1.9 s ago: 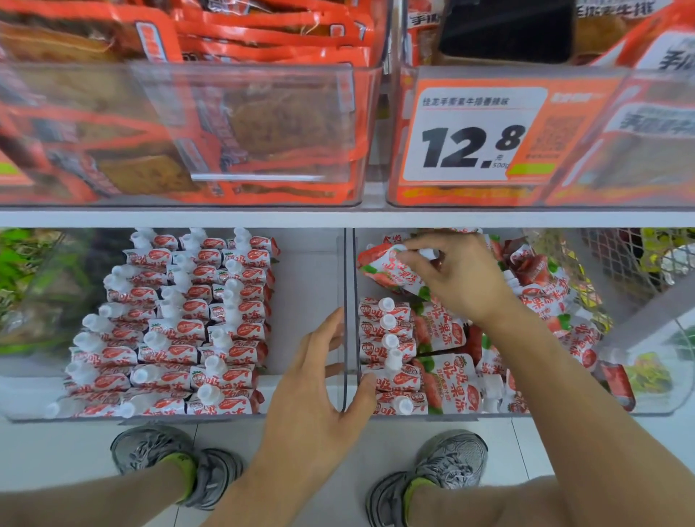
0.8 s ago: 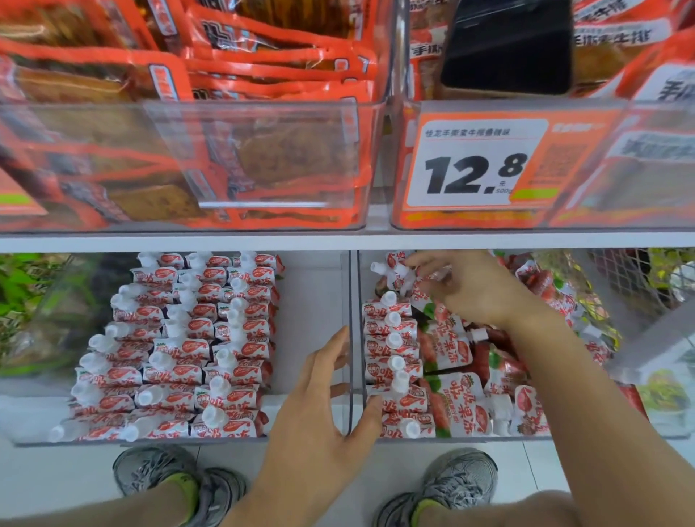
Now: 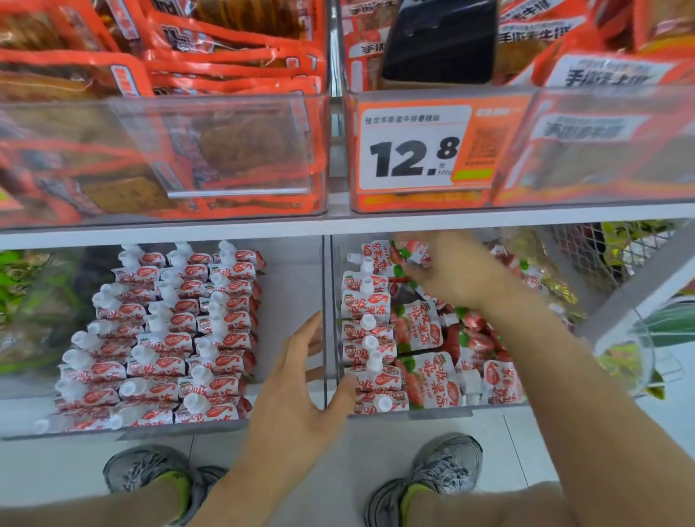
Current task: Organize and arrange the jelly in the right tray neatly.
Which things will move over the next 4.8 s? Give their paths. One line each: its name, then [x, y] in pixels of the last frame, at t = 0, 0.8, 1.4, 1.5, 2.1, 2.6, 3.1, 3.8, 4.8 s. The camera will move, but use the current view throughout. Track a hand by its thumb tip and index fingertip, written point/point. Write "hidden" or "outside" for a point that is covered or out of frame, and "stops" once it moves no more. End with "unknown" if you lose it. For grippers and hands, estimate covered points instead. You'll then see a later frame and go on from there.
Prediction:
red and white jelly pouch: [377, 258] [371, 273] [367, 272] [367, 272] [364, 267] [359, 280] stops
red and white jelly pouch: hidden hidden [395, 317] [395, 317] [395, 317] [395, 317] [395, 317] [408, 304] [357, 271]
right hand: [411, 265]/[402, 237] [401, 279]/[357, 262] [437, 262]/[469, 267] [405, 257]/[409, 247] [370, 266]/[378, 256] [373, 289]/[351, 278] [350, 279]/[341, 283] [423, 288]/[424, 293] [405, 265]/[362, 234]

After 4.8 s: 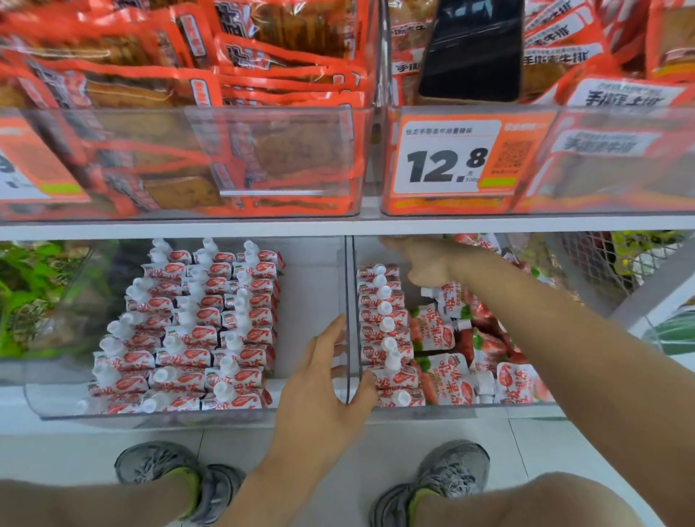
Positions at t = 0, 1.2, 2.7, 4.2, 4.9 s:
red and white jelly pouch: [431, 329] [431, 329] [431, 329] [449, 327] [459, 293]
red and white jelly pouch: [445, 379] [445, 379] [445, 379] [537, 319] [486, 321]
left hand: [373, 373]/[347, 313] [379, 384]/[348, 311] [379, 388]/[351, 313] [448, 334]/[449, 303] [501, 318]/[478, 300]
right hand: [422, 269]/[380, 239] [382, 253]/[390, 241] [390, 281]/[385, 275] [521, 331]/[532, 309] [479, 300]/[487, 278]

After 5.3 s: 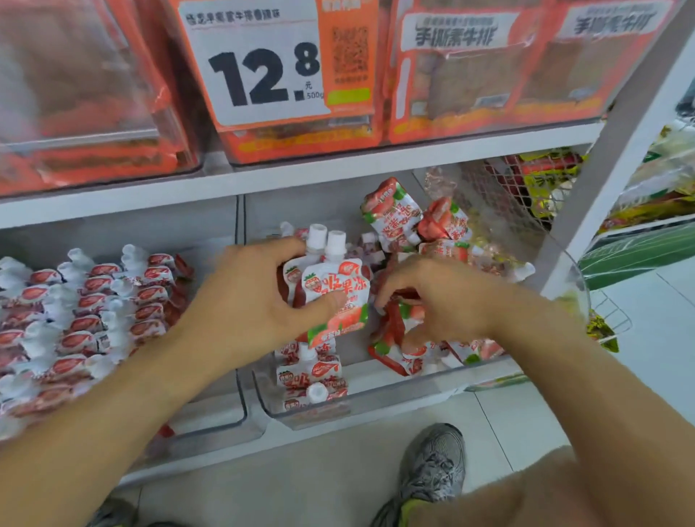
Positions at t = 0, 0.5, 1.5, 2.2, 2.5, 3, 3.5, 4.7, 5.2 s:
red and white jelly pouch: [301, 274] [302, 276] [379, 287] [363, 328] [376, 354] [363, 358] [371, 357] stops
red and white jelly pouch: [335, 299] [324, 290] [386, 324] [387, 354] [375, 378] [370, 381] hidden [379, 379] [379, 379]
red and white jelly pouch: hidden hidden hidden hidden hidden hidden [480, 342] [386, 310] [354, 338]
left hand: [353, 296]/[328, 268] [342, 288]/[319, 267] [405, 331]/[392, 272] [311, 391]/[284, 331] [286, 385]/[261, 303] [285, 385]/[267, 308] [436, 363]/[420, 301] [339, 373]/[313, 335] [345, 395]/[317, 367]
right hand: [402, 353]/[375, 304] [393, 376]/[363, 327] [390, 323]/[409, 217] [390, 352]/[354, 310] [364, 381]/[351, 339] [364, 370]/[349, 352] [469, 320]/[447, 257] [378, 289]/[397, 297] [351, 320]/[358, 333]

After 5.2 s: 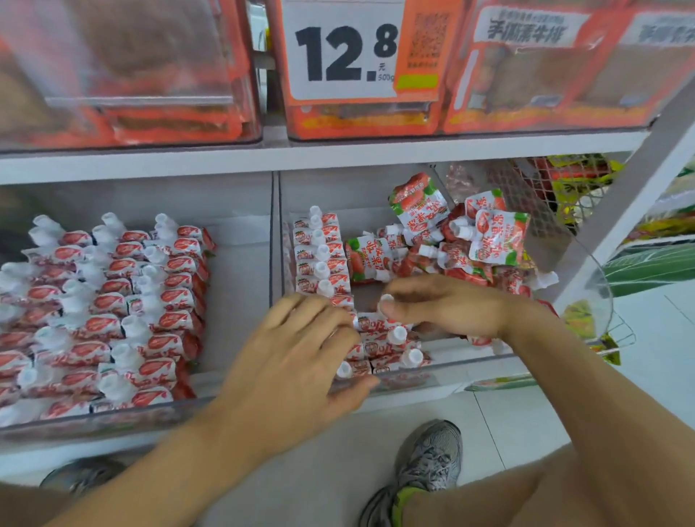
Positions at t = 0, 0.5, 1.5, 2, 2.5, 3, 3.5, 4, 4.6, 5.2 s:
red and white jelly pouch: hidden hidden [390, 272] [370, 270] [391, 285] [409, 279] [409, 279] [409, 279] hidden hidden
red and white jelly pouch: [368, 258] [368, 258] [368, 258] [368, 258] [368, 258] [376, 264] [398, 258] [385, 271] [430, 301] [385, 294]
red and white jelly pouch: hidden hidden hidden hidden hidden [418, 292] [424, 289] [455, 250] [505, 283] [501, 275]
left hand: [372, 374]/[344, 346] [364, 380]/[338, 343] [354, 374]/[324, 344] [353, 373]/[325, 341] [392, 242]/[394, 222] [383, 277]/[398, 234] [398, 266]/[391, 243] [392, 275]/[391, 264] [444, 320]/[452, 297] [401, 293]/[403, 291]
right hand: [380, 304]/[382, 318] [371, 297]/[360, 305] [393, 263]/[394, 257] [387, 254]/[406, 247] [397, 300]/[385, 292] [412, 316]/[396, 273] [426, 292]/[424, 297] [460, 262]/[459, 263] [481, 250]/[497, 278] [463, 289]/[473, 275]

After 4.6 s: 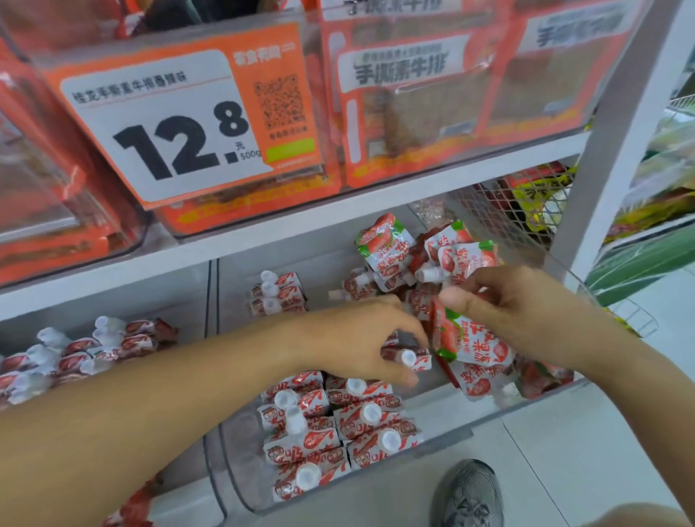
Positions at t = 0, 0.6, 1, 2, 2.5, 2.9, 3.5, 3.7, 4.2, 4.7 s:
red and white jelly pouch: [405, 355] [355, 356] [356, 363] stops
red and white jelly pouch: [469, 339] [454, 330] [419, 290] [351, 342] stops
red and white jelly pouch: [386, 244] [386, 244] [386, 244] [386, 244] [386, 244] [366, 255] [337, 271] [326, 281] [329, 295] [325, 307]
left hand: [423, 378]/[431, 344] [371, 353]/[375, 348] [381, 350]/[379, 315] [253, 440]/[205, 352] [241, 449]/[202, 350] [236, 461]/[196, 354] [237, 461]/[190, 367] [245, 453]/[199, 362] [250, 451]/[203, 363] [258, 444]/[205, 356]
right hand: [440, 295]/[470, 318] [432, 342]/[444, 320] [405, 315]/[405, 278] [346, 323]/[323, 323] [359, 343]/[337, 323] [355, 287]/[329, 271] [343, 280]/[350, 258] [332, 293]/[337, 275] [321, 302]/[312, 284] [343, 308]/[309, 304]

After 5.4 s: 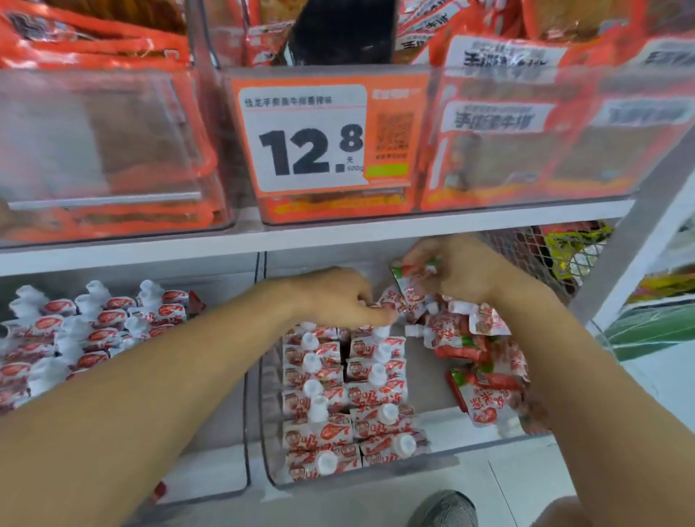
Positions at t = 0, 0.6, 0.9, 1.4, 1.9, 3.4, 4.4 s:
red and white jelly pouch: [414, 280] [423, 291] [451, 286] [458, 294] [420, 315] hidden [424, 264]
red and white jelly pouch: [395, 302] [395, 302] [395, 302] [409, 282] [409, 259] [353, 295] [355, 295]
left hand: [401, 313]/[360, 315] [394, 300]/[360, 313] [399, 288]/[416, 270] [389, 295]/[399, 279] [412, 265]/[401, 253] [285, 356]/[262, 293] [276, 353]/[261, 299]
right hand: [415, 290]/[405, 268] [431, 305]/[424, 272] [460, 303]/[467, 280] [466, 311]/[494, 317] [398, 300]/[411, 242] [373, 293]/[352, 282] [411, 260]/[423, 264]

